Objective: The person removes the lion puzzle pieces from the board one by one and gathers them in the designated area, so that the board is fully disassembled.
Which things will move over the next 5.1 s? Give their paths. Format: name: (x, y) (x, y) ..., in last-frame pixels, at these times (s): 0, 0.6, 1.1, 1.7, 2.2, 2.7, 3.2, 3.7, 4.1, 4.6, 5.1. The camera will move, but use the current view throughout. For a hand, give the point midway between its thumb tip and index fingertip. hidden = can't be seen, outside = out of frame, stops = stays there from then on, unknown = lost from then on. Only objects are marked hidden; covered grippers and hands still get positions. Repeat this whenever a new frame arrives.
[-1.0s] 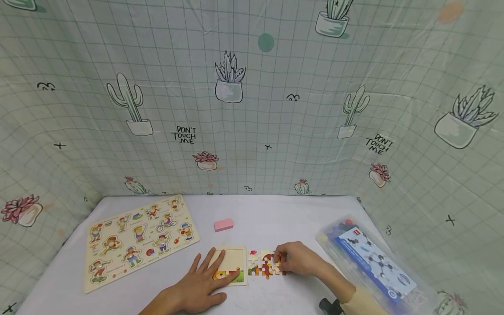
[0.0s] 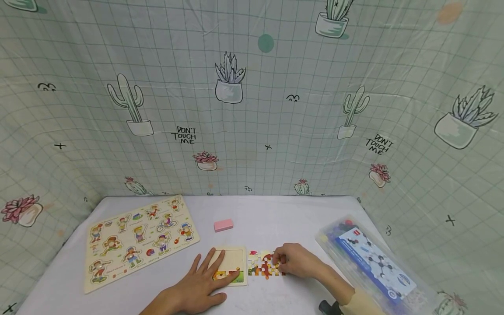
right hand: (277, 265) (277, 264) (265, 260) (239, 262) (225, 269) (223, 269) (222, 269) (222, 269) (221, 268) (219, 269) (219, 265)

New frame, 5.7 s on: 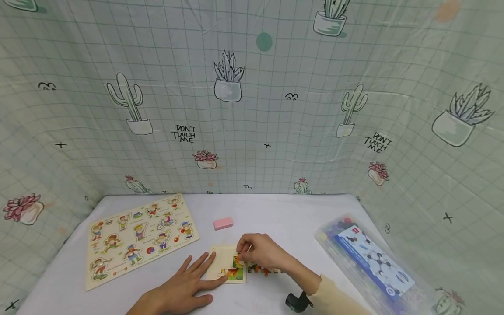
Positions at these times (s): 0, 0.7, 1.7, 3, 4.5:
orange and green jigsaw corner piece: (239, 262) (253, 280) stops
right hand: (241, 254) (255, 272) (254, 273) (254, 273) (243, 265)

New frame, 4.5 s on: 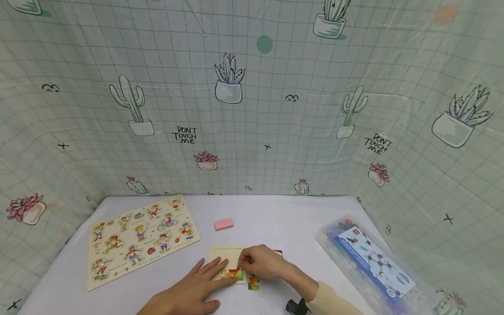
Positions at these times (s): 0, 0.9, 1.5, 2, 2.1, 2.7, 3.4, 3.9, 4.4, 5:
yellow and green jigsaw edge piece: (229, 275) (227, 276) (227, 275) (227, 276) (227, 276) (226, 275) (226, 275) (233, 271) (258, 272) (267, 284)
right hand: (243, 266) (230, 269) (230, 270) (230, 271) (230, 271) (230, 269) (228, 270) (234, 263) (261, 266) (269, 277)

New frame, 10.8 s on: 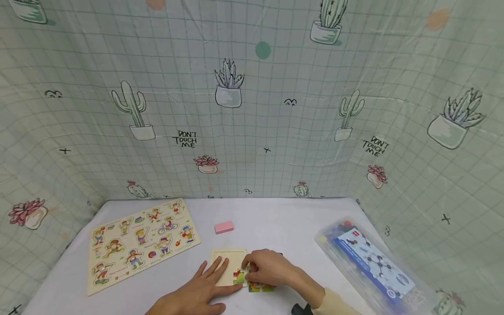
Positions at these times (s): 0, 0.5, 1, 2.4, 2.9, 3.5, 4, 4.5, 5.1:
green and red jigsaw corner piece: (239, 277) (239, 278) (238, 278) (238, 277) (239, 277) (272, 272) (283, 284) stops
right hand: (247, 272) (241, 272) (241, 271) (242, 269) (242, 270) (274, 265) (285, 274) stops

